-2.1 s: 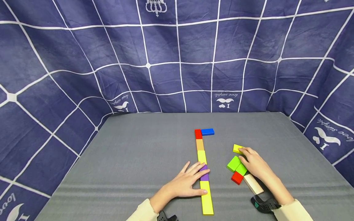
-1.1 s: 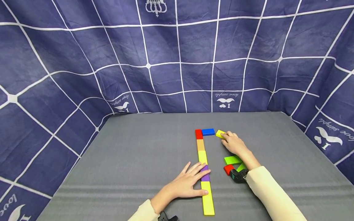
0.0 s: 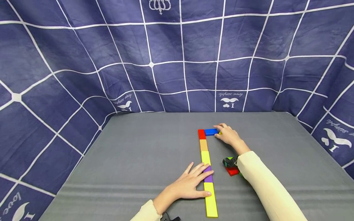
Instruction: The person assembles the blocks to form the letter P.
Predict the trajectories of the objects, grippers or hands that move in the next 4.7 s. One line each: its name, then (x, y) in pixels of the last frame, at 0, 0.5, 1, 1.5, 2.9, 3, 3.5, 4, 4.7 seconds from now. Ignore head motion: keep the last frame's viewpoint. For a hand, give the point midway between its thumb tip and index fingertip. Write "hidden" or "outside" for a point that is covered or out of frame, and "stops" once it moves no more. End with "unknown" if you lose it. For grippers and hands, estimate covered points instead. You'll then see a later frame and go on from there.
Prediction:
green rectangular block: (230, 158) (230, 158) (230, 158) (230, 158) (230, 158) (230, 158) (230, 158) (230, 158) (237, 161)
right hand: (214, 131) (214, 131) (223, 135) (222, 134) (224, 136) (224, 136) (228, 135) (232, 151) (237, 162)

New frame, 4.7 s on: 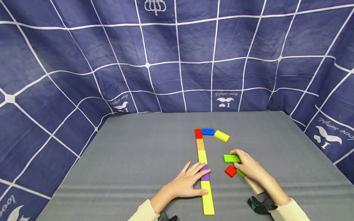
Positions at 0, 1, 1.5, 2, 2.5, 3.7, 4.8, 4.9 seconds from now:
green rectangular block: (232, 158) (231, 146) stops
green rectangular block: (241, 172) (241, 172) (241, 172) (241, 172) (241, 172) (243, 168) (232, 159) (232, 158)
right hand: (232, 161) (230, 150) (233, 149) (232, 148) (231, 147) (240, 167) (231, 164) (231, 163)

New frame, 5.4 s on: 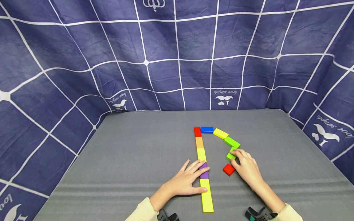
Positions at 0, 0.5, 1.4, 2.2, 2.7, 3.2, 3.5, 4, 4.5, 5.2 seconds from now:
green rectangular block: (232, 154) (232, 155) (232, 155) (232, 154) (233, 154) (234, 154) (235, 154) (240, 154) stops
right hand: (231, 158) (233, 147) (230, 140) (230, 156) (232, 157) (231, 162) (232, 162) (239, 161) (235, 163) (222, 170)

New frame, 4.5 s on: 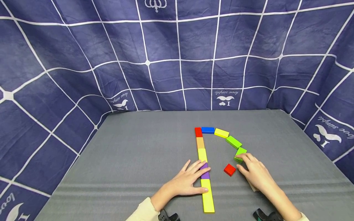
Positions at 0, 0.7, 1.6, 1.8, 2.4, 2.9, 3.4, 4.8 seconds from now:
red square block: (230, 170) (223, 168) (212, 164) stops
cream wooden block: (253, 187) (253, 187) (253, 187) (253, 187) (250, 178) (241, 174) (226, 166) (224, 162)
right hand: (236, 164) (223, 170) (211, 167) (212, 168) (245, 178) (240, 177) (225, 170) (237, 157)

